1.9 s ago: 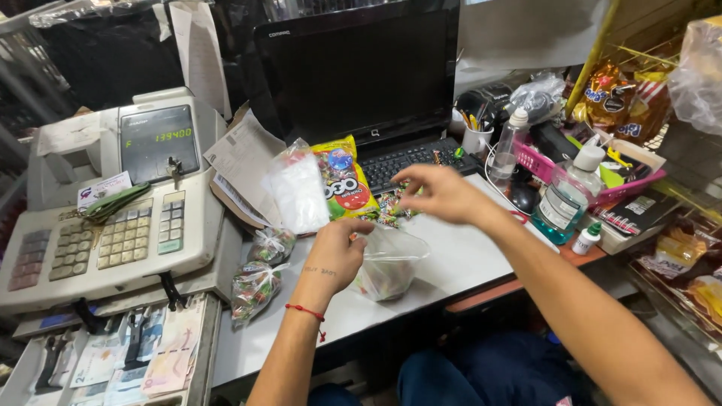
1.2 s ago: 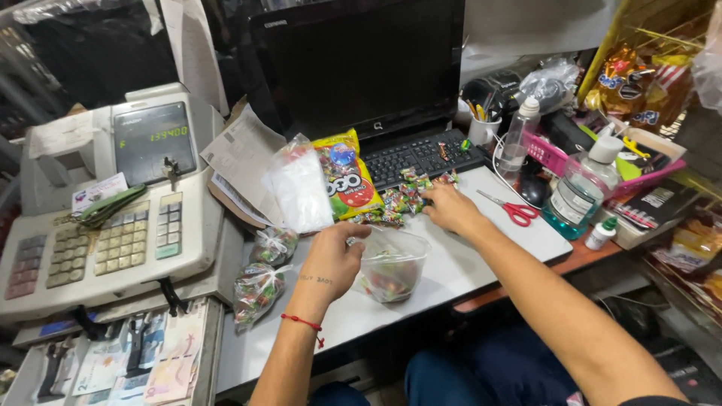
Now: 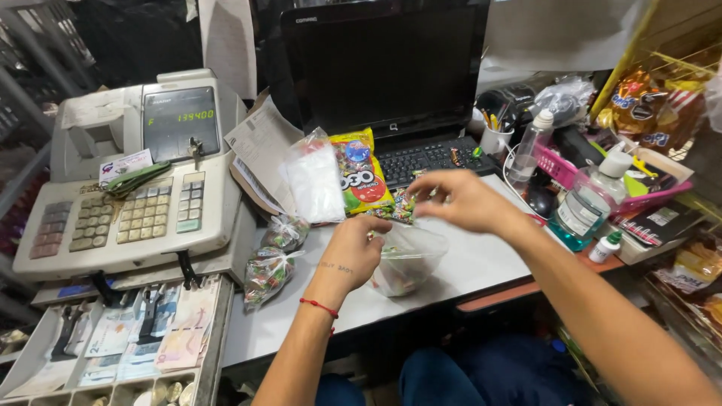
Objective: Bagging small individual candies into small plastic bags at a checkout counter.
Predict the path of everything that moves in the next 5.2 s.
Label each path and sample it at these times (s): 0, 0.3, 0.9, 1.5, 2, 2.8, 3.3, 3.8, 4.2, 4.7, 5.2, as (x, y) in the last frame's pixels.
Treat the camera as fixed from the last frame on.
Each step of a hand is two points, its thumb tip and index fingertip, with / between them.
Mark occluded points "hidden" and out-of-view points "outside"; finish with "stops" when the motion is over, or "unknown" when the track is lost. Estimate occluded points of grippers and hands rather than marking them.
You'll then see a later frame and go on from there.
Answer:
small wrapped candy: hidden hidden hidden hidden hidden (426, 217) (443, 205) hidden hidden hidden hidden
right hand: (415, 212)/(405, 191) (434, 197)/(430, 183) (405, 210)/(408, 204) (404, 203)/(402, 169) (418, 190)/(417, 175) (422, 226)/(420, 218) (448, 213)/(437, 197) (416, 204)/(410, 177) (452, 195)/(449, 184) (440, 200)/(447, 192) (447, 195)/(446, 186)

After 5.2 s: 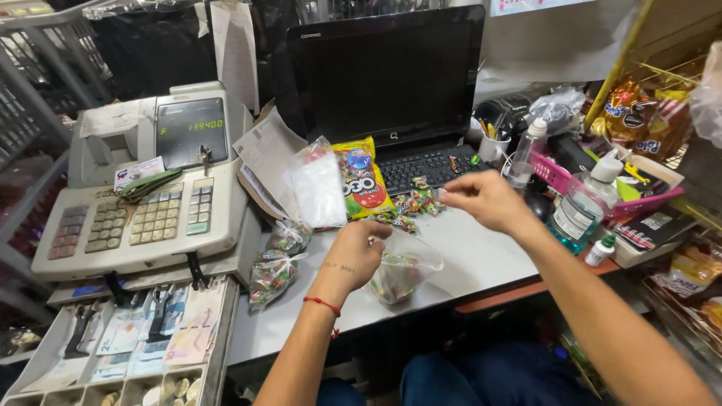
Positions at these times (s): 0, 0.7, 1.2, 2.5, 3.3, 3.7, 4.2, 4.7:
clear plastic bag of candies: (400, 271) (400, 274) (407, 272) (406, 271) (410, 272) (412, 263) (411, 257) (403, 256)
left hand: (380, 242)/(391, 230) (382, 243)/(392, 231) (391, 246)/(399, 231) (388, 255)/(396, 241) (405, 242)/(418, 231) (388, 243)/(402, 229) (395, 230)/(408, 223) (390, 243)/(403, 240)
right hand: (445, 203)/(444, 195) (449, 188)/(444, 178) (466, 201)/(464, 195) (429, 257)/(420, 236) (438, 242)/(432, 208) (446, 244)/(425, 209) (445, 239)/(427, 205) (422, 240)/(408, 209)

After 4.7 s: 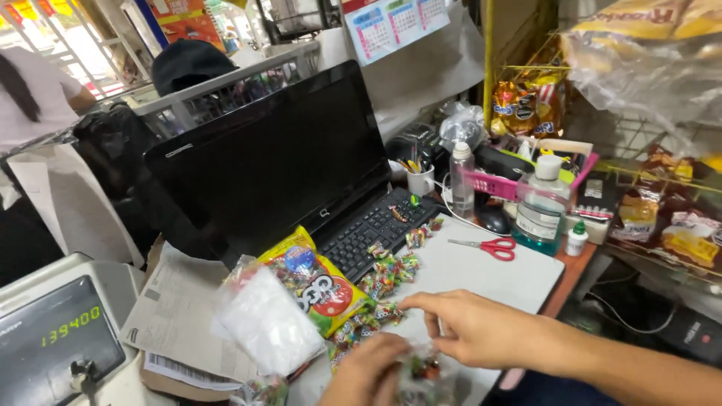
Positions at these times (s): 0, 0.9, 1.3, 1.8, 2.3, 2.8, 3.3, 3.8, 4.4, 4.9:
clear plastic bag of candies: (424, 376) (417, 365) (431, 373) (426, 391) outside outside outside outside (413, 390) outside
small wrapped candy: hidden hidden (429, 284) (423, 303) hidden hidden hidden hidden hidden hidden
small wrapped candy: hidden hidden hidden hidden hidden (408, 267) (435, 310) hidden hidden hidden
left hand: (399, 364)/(411, 351) (384, 338)/(373, 313) (407, 359)/(388, 331) (403, 379)/(384, 349) (393, 385)/(377, 355) (384, 388)/(369, 356) (384, 390)/(370, 358) (374, 398)/(361, 364) (348, 391)/(362, 367) outside/(355, 372)
right hand: (436, 342)/(398, 309) (412, 263)/(404, 256) (435, 288)/(427, 289) (433, 298)/(417, 292) (404, 305)/(393, 266) (410, 274)/(404, 262) (443, 309)/(432, 303) outside/(376, 336) (400, 302)/(385, 287) (411, 327)/(402, 311)

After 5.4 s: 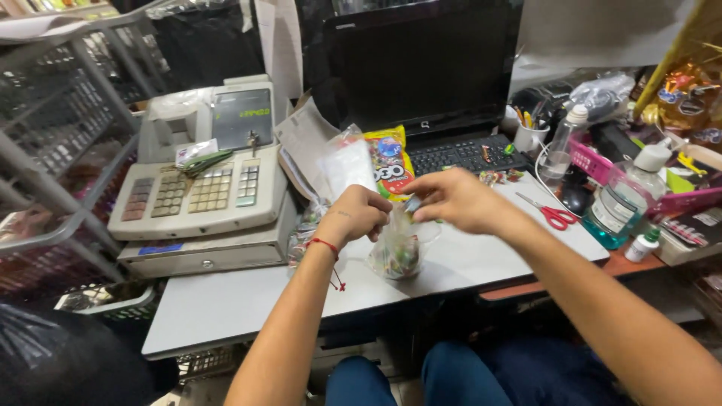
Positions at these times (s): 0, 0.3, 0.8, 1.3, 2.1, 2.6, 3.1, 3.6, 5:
clear plastic bag of candies: (397, 246) (392, 245) (425, 223) (413, 245) (401, 245) (407, 239) (412, 238) (408, 241) (418, 279)
left hand: (381, 221)/(390, 209) (371, 220)/(381, 209) (392, 211)/(402, 200) (393, 218)/(400, 206) (385, 221)/(394, 207) (391, 215)/(395, 206) (381, 222)/(385, 212) (388, 219)/(395, 209) (381, 241)/(375, 251)
right hand: (415, 220)/(401, 188) (429, 215)/(394, 191) (464, 168)/(430, 146) (436, 224)/(441, 219) (428, 215)/(409, 193) (450, 158)/(435, 148) (431, 225)/(421, 219) (469, 192)/(462, 187) (446, 241)/(457, 248)

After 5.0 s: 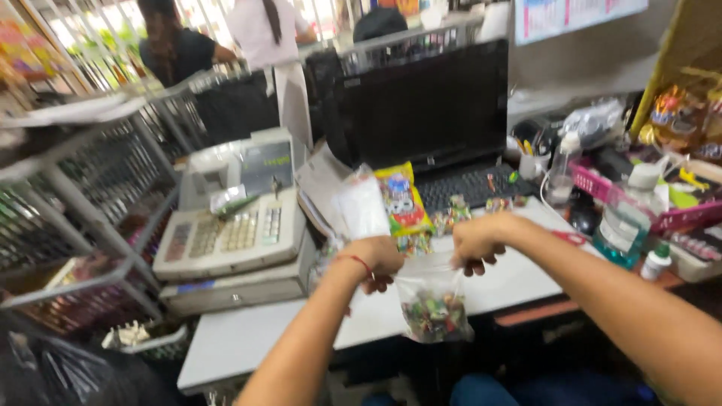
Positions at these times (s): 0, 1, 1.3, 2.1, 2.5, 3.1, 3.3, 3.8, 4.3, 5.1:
clear plastic bag of candies: (433, 303) (432, 199) (418, 209) (425, 274) (422, 276) (420, 290) (415, 295) (413, 294) (421, 300) (426, 306)
left hand: (395, 269)/(391, 278) (398, 243)/(384, 270) (402, 255)/(407, 274) (401, 266)/(409, 274) (400, 269)/(406, 274) (400, 272)/(404, 277) (403, 279)/(401, 283) (399, 266)/(402, 259) (412, 276)/(411, 265) (420, 277)/(416, 268)
right hand: (457, 267)/(468, 273) (473, 235)/(458, 239) (459, 246)/(443, 245) (441, 262)/(432, 266) (437, 266)/(424, 270) (444, 259)/(433, 265) (439, 259)/(431, 265) (429, 252)/(428, 260) (422, 272)/(421, 248) (419, 270)/(415, 265)

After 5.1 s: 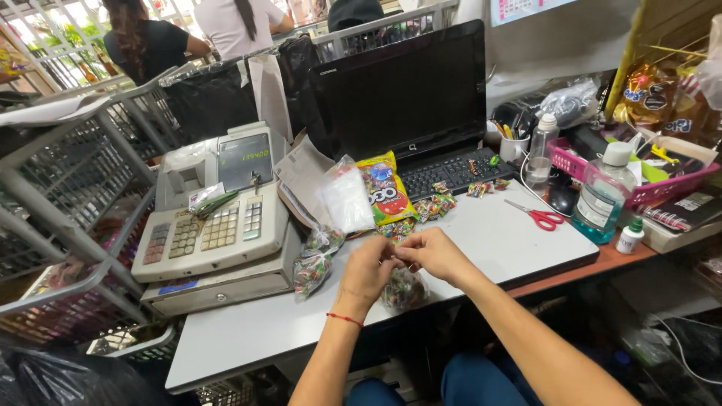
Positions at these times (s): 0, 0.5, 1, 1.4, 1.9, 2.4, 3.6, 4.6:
clear plastic bag of candies: (403, 289) (396, 288) (388, 293) (392, 293) (389, 281) (396, 285) (393, 297) (378, 298)
left hand: (396, 261)/(392, 252) (391, 257)/(381, 260) (382, 259)/(384, 271) (388, 257)/(385, 269) (370, 258)/(361, 264) (384, 264)/(384, 255) (386, 263)/(391, 257) (370, 268)/(374, 275)
right hand: (395, 254)/(391, 250) (399, 269)/(385, 247) (390, 269)/(382, 263) (390, 266)/(383, 259) (405, 255)/(405, 258) (393, 249)/(389, 249) (388, 261)/(385, 260) (370, 272)/(363, 261)

